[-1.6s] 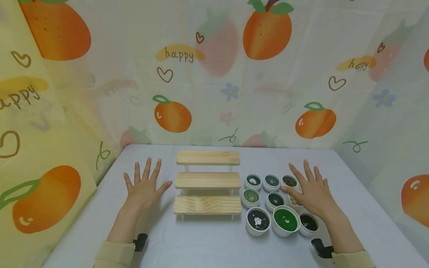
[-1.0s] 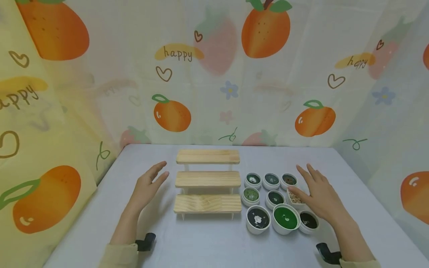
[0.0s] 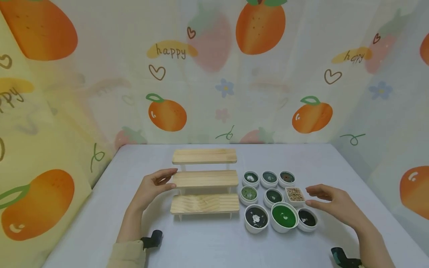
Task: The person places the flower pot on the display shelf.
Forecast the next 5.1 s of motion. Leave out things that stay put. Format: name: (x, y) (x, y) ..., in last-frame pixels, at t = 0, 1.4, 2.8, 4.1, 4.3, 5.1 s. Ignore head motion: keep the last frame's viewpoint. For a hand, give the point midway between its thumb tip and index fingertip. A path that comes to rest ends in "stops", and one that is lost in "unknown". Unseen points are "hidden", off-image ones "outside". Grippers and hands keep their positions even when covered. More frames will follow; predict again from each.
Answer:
small round white pot with dark filling: (307, 220) (306, 220) (281, 174) (188, 149) stops
right hand: (301, 194) (301, 217) (276, 173) (182, 149) (181, 149) (181, 145)

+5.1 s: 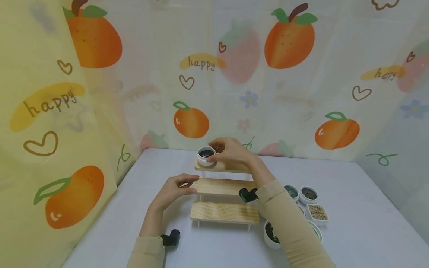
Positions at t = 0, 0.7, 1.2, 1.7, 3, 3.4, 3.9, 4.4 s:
right hand: (203, 151) (243, 169) (272, 193) (290, 208) (299, 227) (300, 229) (300, 230) (300, 225)

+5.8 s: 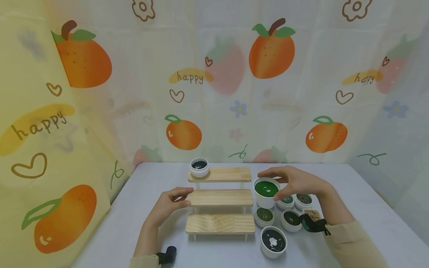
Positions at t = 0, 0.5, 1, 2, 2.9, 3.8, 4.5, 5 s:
large white pot with bright green filling: (266, 192) (252, 183) (237, 176) (221, 164) stops
right hand: (260, 186) (246, 178) (232, 170) (216, 157) (215, 157) (243, 167) (269, 196) (277, 211)

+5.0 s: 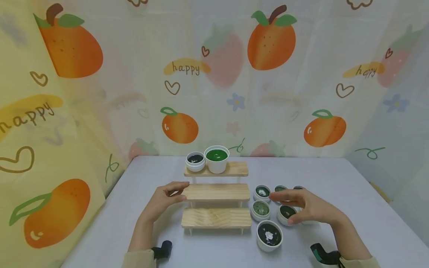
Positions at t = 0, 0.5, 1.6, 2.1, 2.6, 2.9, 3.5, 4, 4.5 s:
large white pot with dark, white-spotted filling: (269, 236) (269, 236) (269, 236) (269, 236) (268, 235) (269, 233) (274, 224) (273, 211) (270, 193)
right hand: (274, 206) (273, 217) (270, 228) (267, 230) (266, 230) (267, 229) (271, 219) (270, 206) (267, 189)

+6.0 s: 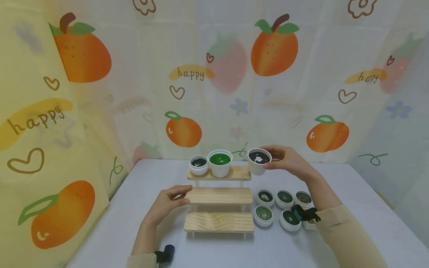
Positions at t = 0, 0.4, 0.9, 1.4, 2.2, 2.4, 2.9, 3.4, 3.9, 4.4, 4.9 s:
large white pot with dark, white-spotted filling: (259, 161) (250, 162) (246, 163) stops
right hand: (256, 158) (248, 158) (243, 159) (241, 159) (253, 161) (258, 168) (275, 183) (289, 190) (305, 198) (310, 207) (311, 214)

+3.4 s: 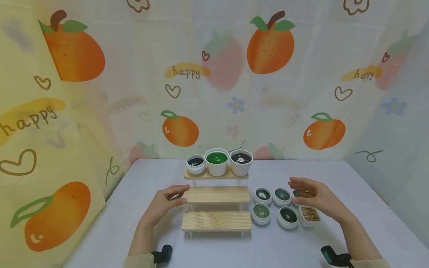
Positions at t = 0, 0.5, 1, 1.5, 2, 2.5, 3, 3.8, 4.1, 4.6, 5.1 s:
square white pot with pebbles: (309, 216) (309, 216) (309, 216) (309, 216) (310, 217) (310, 216) (309, 215) (311, 205) (306, 202) (293, 197) (275, 193)
right hand: (286, 188) (302, 195) (307, 204) (308, 212) (309, 213) (309, 214) (308, 212) (311, 204) (306, 200) (294, 195) (276, 191)

